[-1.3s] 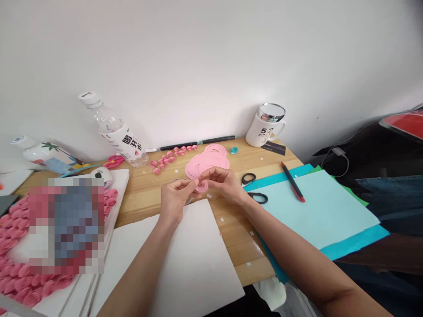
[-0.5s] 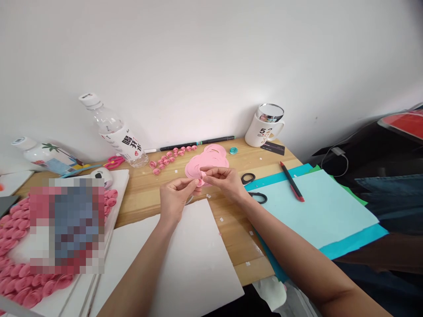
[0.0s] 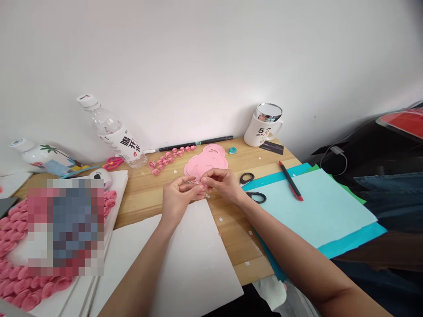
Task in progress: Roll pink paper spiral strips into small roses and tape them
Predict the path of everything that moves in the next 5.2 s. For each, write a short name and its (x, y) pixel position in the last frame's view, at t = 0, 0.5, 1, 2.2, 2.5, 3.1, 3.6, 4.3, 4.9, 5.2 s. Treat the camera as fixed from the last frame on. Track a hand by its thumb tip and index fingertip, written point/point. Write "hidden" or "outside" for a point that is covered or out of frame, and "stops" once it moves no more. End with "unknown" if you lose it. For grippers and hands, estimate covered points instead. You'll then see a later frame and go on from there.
small rolled pink paper rose: (202, 185) (200, 185) (198, 183) (194, 179) (194, 181) (197, 179) (199, 182) stops
left hand: (205, 186)/(199, 179) (202, 183)/(201, 183) (200, 182)/(198, 183) (193, 178)/(191, 176) (193, 178)/(191, 176) (197, 179)/(195, 175) (199, 184)/(197, 170) (199, 186)/(195, 167) (201, 184)/(193, 170) (198, 185)/(191, 168)

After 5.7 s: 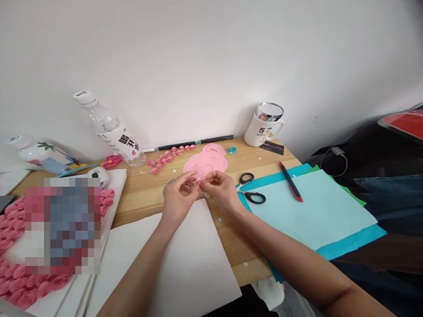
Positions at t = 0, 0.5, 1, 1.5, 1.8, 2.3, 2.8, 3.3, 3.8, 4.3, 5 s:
small rolled pink paper rose: (199, 183) (194, 182) (184, 181) hidden hidden hidden hidden hidden hidden hidden (184, 180)
thin roll of white tape: (169, 188) (169, 188) (186, 196) (184, 189) (180, 189) (176, 186) (175, 185) (175, 187) (177, 187) (185, 194) (187, 196)
black-handled scissors: (246, 189) (246, 189) (246, 189) (246, 189) (246, 189) (241, 191) (217, 182) (190, 193) (201, 184) (228, 191) (221, 204)
left hand: (200, 186)/(199, 172) (194, 184)/(197, 180) (183, 181)/(188, 176) (179, 178)/(184, 172) (173, 176)/(177, 170) (165, 175)/(166, 167) (161, 174)/(161, 167) (161, 174)/(162, 167) (163, 175)/(163, 168) (184, 184)/(189, 180) (185, 177)/(185, 175)
right hand: (201, 183)/(207, 180) (198, 184)/(198, 182) (194, 197)/(188, 198) (195, 187)/(191, 176) (193, 187)/(187, 176) (261, 193)/(240, 186) (226, 187)/(215, 169) (187, 204)/(187, 192) (201, 191)/(202, 187) (241, 187)/(229, 188) (220, 197)/(219, 198)

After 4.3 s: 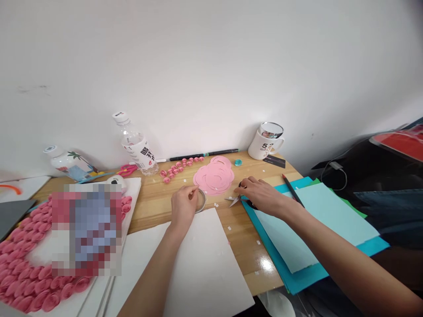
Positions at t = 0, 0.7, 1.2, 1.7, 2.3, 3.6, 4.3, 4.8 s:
small rolled pink paper rose: hidden (200, 187) (200, 186) (202, 186) (207, 189) (209, 186) (209, 189) (209, 190)
black-handled scissors: (241, 198) (254, 204) stops
left hand: (198, 191)/(202, 187) (202, 184)/(201, 182) (202, 183)/(201, 182) (205, 185)/(204, 185) (208, 189)/(209, 188) (210, 187)/(210, 187) (208, 188)/(213, 189) (206, 190)/(212, 191)
right hand: (251, 195)/(238, 196) (231, 205)/(230, 206) (234, 208)/(232, 209) (228, 199)/(232, 203) (213, 188)/(215, 193) (212, 185)/(214, 185) (214, 187)/(210, 192) (213, 189)/(211, 192)

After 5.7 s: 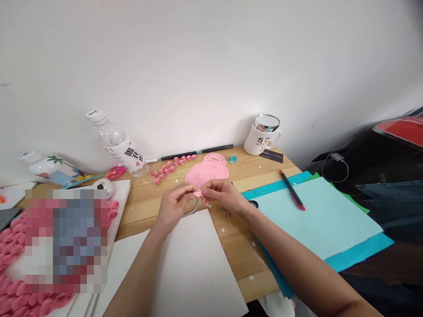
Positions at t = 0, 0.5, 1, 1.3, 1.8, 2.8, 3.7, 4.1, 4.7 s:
small rolled pink paper rose: (197, 193) (192, 189) (196, 192) (197, 193) (197, 193) (195, 189) (197, 190) (197, 192) (186, 172)
left hand: (195, 192)/(200, 193) (191, 190)/(193, 186) (194, 191)/(198, 190) (197, 193)/(201, 193) (197, 193)/(200, 192) (199, 190)/(197, 187) (197, 194)/(200, 187) (195, 193)/(198, 192) (180, 186)/(180, 181)
right hand: (203, 190)/(201, 195) (200, 194)/(205, 197) (202, 194)/(198, 196) (202, 194)/(199, 197) (200, 194)/(197, 194) (198, 193)/(197, 191) (201, 189)/(200, 191) (201, 191)/(198, 192) (185, 172)/(187, 174)

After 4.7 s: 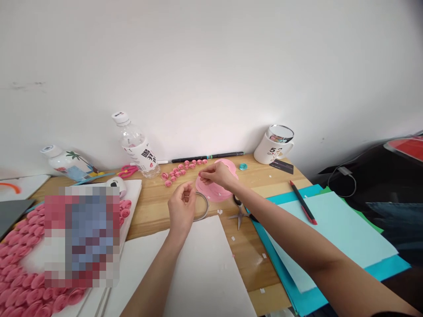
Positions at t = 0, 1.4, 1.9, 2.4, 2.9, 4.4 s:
small rolled pink paper rose: (200, 175) hidden (188, 170) (187, 171) (186, 171) (193, 170)
left hand: (195, 189)/(194, 184) (199, 196)/(202, 192) (196, 195)/(200, 189) (195, 196)/(199, 188) (196, 195)/(200, 189) (202, 200)/(206, 191)
right hand: (199, 175)/(201, 178) (220, 188)/(217, 186) (190, 173)/(185, 171) (189, 171)/(188, 173) (190, 171)/(190, 174) (222, 188)/(223, 174)

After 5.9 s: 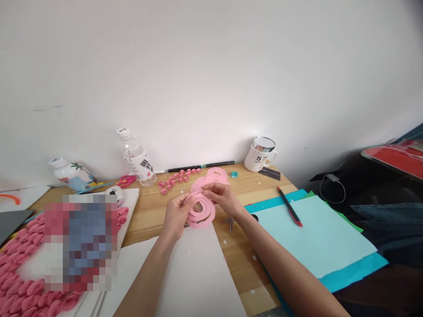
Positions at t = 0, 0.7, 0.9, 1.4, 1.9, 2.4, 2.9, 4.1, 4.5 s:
flat pink paper spiral: (200, 210) (203, 218) stops
left hand: (198, 197)/(200, 196) (203, 197)/(200, 202) stops
right hand: (206, 191)/(202, 190) (207, 200)/(204, 199) (206, 202)/(205, 200) (207, 201)/(203, 199) (206, 202)/(202, 200) (207, 199)/(204, 192) stops

